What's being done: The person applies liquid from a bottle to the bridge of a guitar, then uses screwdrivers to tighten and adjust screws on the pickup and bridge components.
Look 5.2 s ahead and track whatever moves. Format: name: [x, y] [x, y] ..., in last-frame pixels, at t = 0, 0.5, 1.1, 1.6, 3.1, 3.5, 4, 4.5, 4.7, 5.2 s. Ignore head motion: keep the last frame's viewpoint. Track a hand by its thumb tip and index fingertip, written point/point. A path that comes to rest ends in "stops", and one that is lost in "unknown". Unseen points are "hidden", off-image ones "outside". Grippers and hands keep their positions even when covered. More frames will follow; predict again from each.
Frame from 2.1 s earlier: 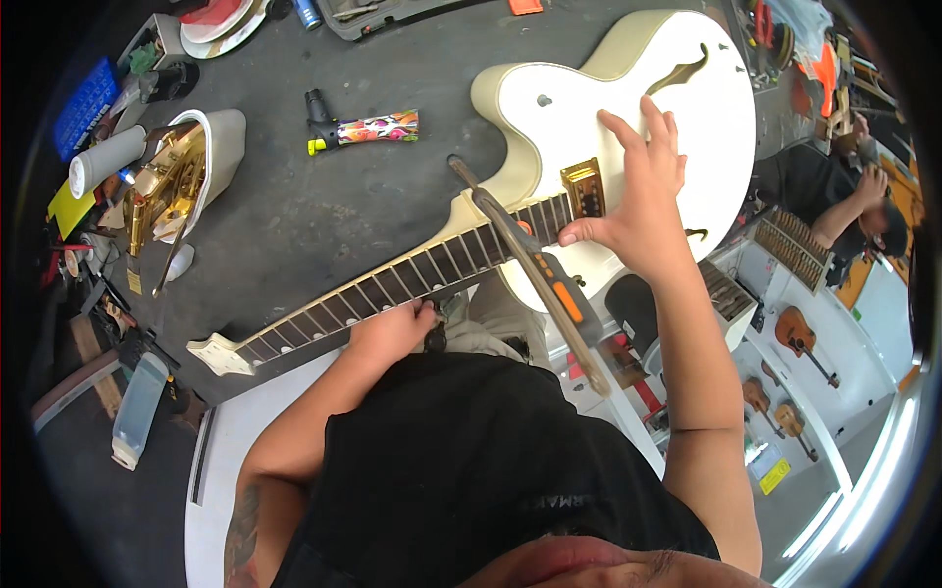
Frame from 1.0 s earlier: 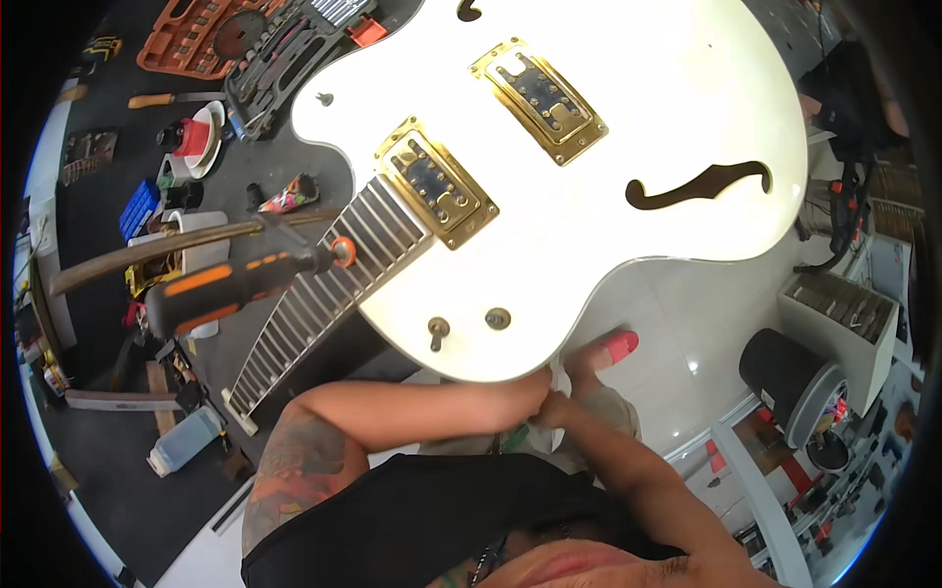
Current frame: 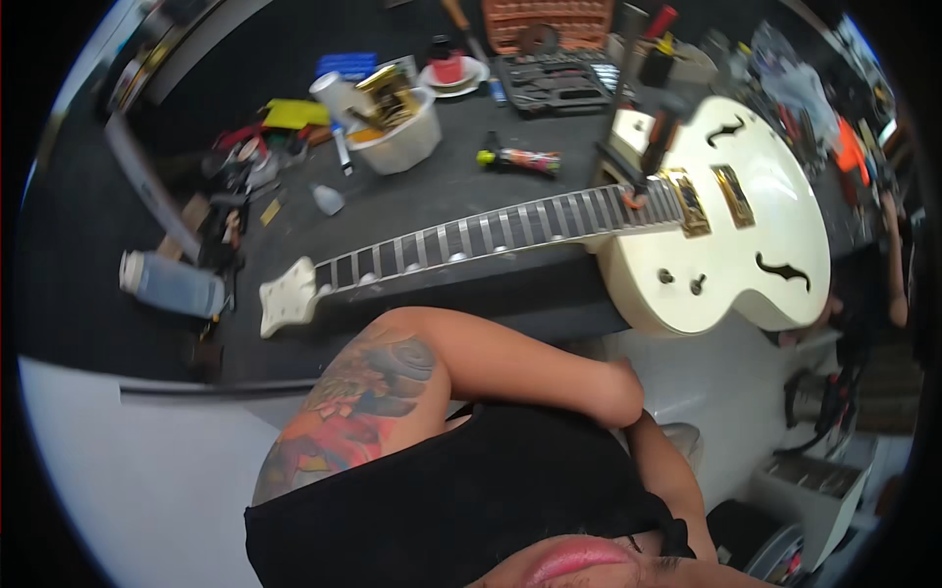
black and yellow screwdriver: hidden hidden hidden hidden hidden hidden hidden outside [752, 97] [689, 82]
left hand: [617, 420]/[611, 413] [470, 352]/[470, 326] [304, 241]/[294, 228] [359, 207]/[346, 192] [627, 388]/[639, 389] [631, 389]/[647, 373] [628, 396]/[631, 397] [641, 397]/[645, 392] [646, 430]/[661, 420] [638, 77]/[643, 63]
right hand: [602, 426]/[609, 418] [603, 422]/[617, 417] [615, 421]/[635, 408] [725, 323]/[737, 320] outside outside unknown

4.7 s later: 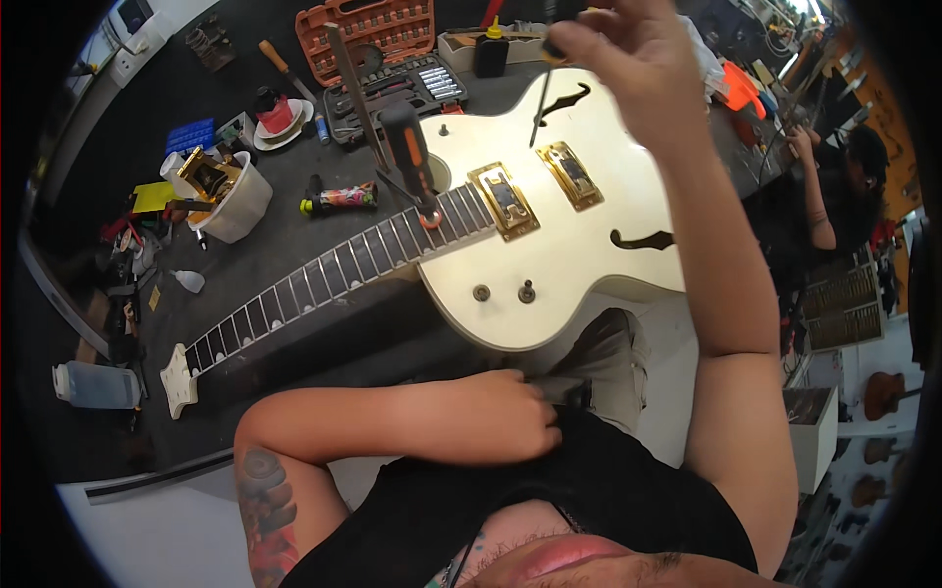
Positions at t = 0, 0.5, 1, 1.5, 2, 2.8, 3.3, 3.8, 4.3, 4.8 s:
black and yellow screwdriver: [551, 56] [467, 66] [467, 81] [472, 95] [475, 96] [480, 99] stops
left hand: [516, 448]/[534, 433] [420, 79]/[434, 60] [482, 145]/[493, 142] [481, 150]/[490, 149] [479, 151]/[491, 143] [483, 143]/[496, 140] [485, 147]/[488, 137] [482, 142]/[493, 130] [480, 142]/[491, 131] [486, 153]/[483, 136]
right hand: [563, 29]/outside [468, 45]/outside [463, 71]/[472, 17] [465, 65]/[480, 23] [463, 29]/[471, 14] [423, 19]/[432, 41] [483, 77]/[492, 64] [487, 80]/[490, 69] [534, 135]/[512, 94] [540, 220]/[518, 173]

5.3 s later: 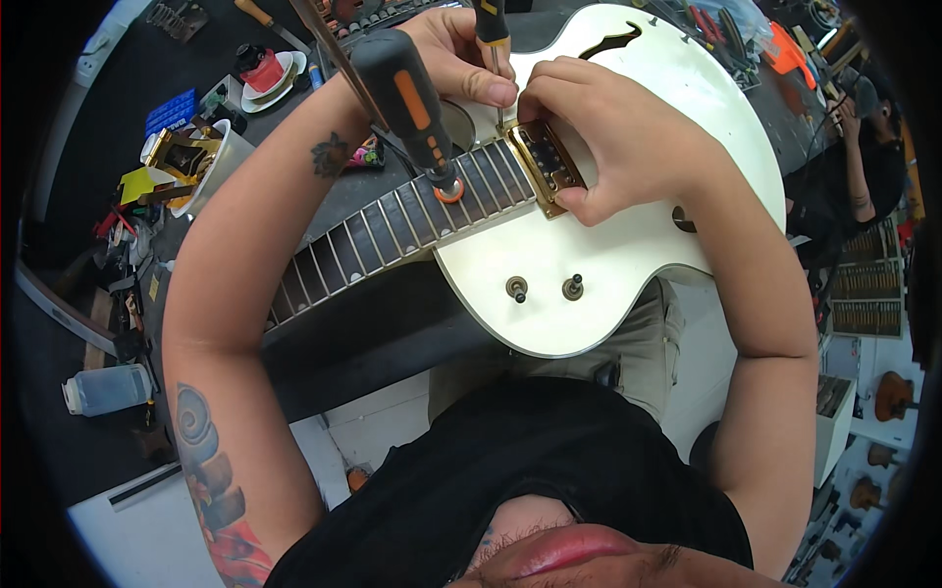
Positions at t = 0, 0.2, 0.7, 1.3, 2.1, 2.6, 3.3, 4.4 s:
black and yellow screwdriver: [492, 37] [499, 25] outside [555, 21] [560, 34] stops
left hand: [513, 100]/[510, 81] [519, 80]/[516, 61] [541, 38]/[540, 43] [553, 71]/[557, 66] [554, 60]/[574, 48] [558, 70]/[570, 51] [549, 82]/[554, 65] [557, 78]/[567, 57]
right hand: [576, 184]/[549, 120] [563, 118]/[566, 75] outside outside outside outside outside outside

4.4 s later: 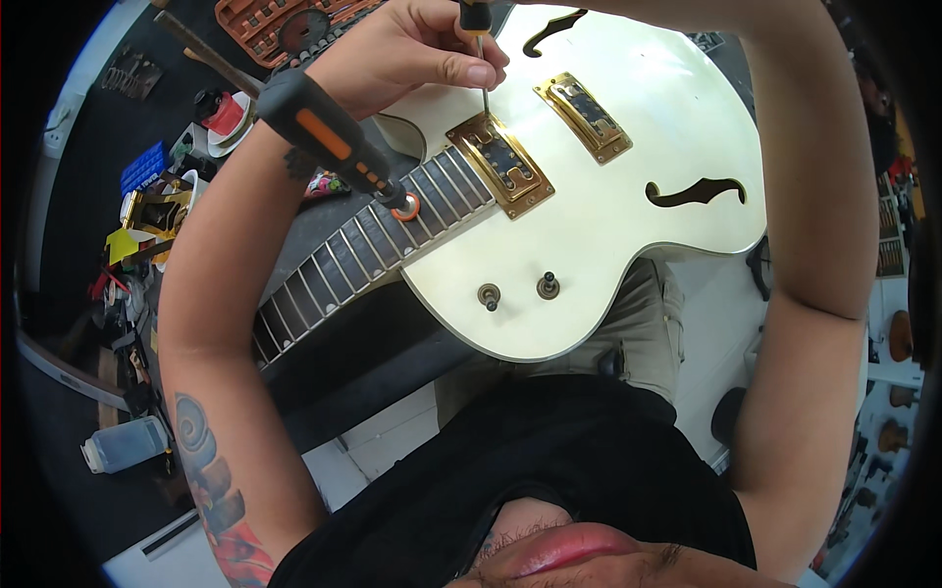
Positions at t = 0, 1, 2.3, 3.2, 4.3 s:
black and yellow screwdriver: [477, 28] hidden [504, 134] [525, 142] [529, 154]
right hand: outside [729, 44]/[726, 3] [487, 69]/[565, 5] [660, 159]/[612, 119] [621, 220]/[547, 67]

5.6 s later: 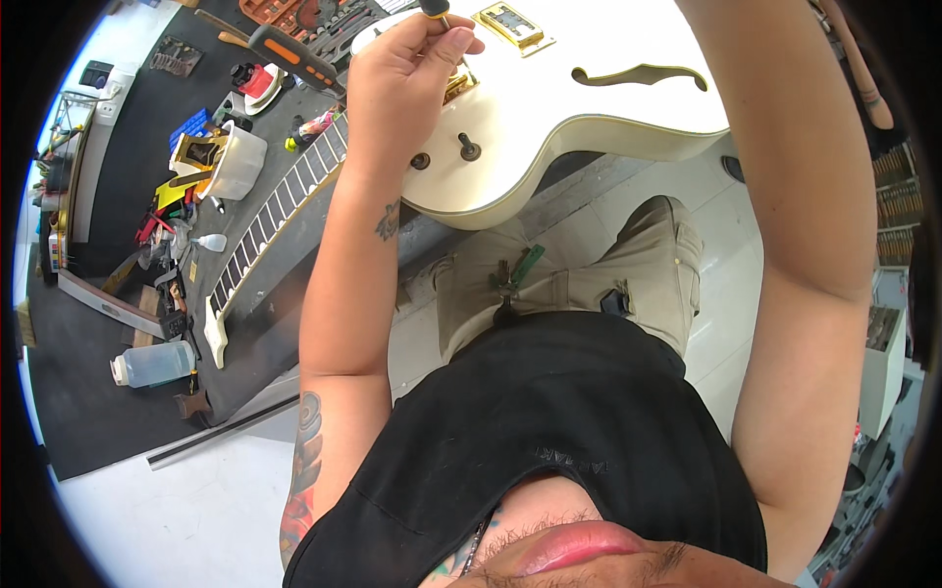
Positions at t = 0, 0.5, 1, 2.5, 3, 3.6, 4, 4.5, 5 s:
left hand: [465, 34]/[469, 25] [447, 82]/[436, 52] [422, 89]/[440, 56] [440, 83]/[440, 56] [441, 84]/[438, 60] [437, 82]/[441, 58] [430, 79]/[444, 51] [456, 24]/[468, 14] [469, 28]/[468, 14]
right hand: outside outside outside [416, 2]/outside outside outside outside outside outside

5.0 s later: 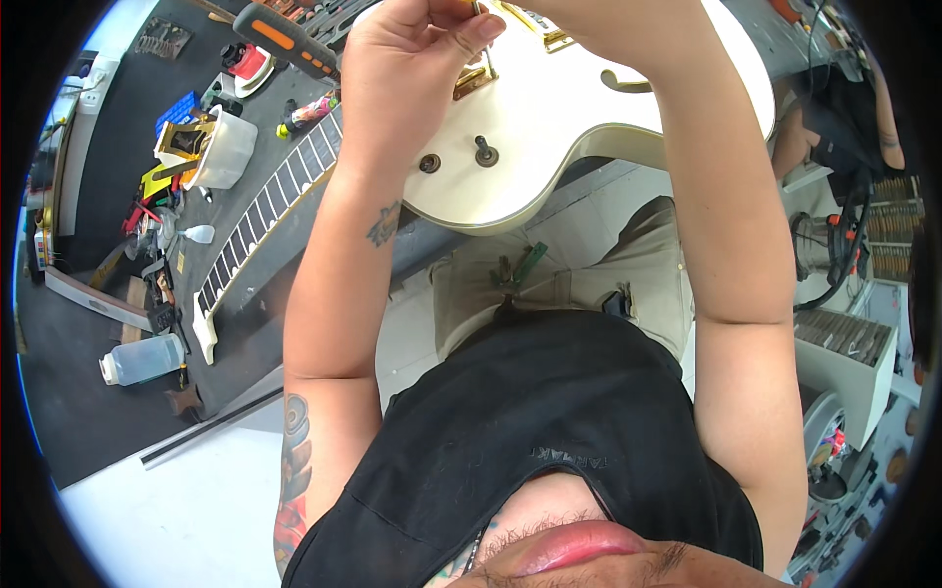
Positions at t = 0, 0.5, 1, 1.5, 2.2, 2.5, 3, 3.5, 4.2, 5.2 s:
black and yellow screwdriver: [477, 9] [479, 21] [472, 27] [483, 22] [291, 38] [226, 164] [216, 176] [242, 128] [360, 54] [412, 33]
left hand: [493, 16]/[493, 0] [486, 32]/[495, 17] [502, 27]/[488, 23] [488, 30]/[488, 27] [348, 54]/[343, 25] [301, 156]/[284, 135] [288, 164]/[281, 144] [327, 119]/[321, 92] [417, 69]/[406, 51] [468, 70]/[435, 51]

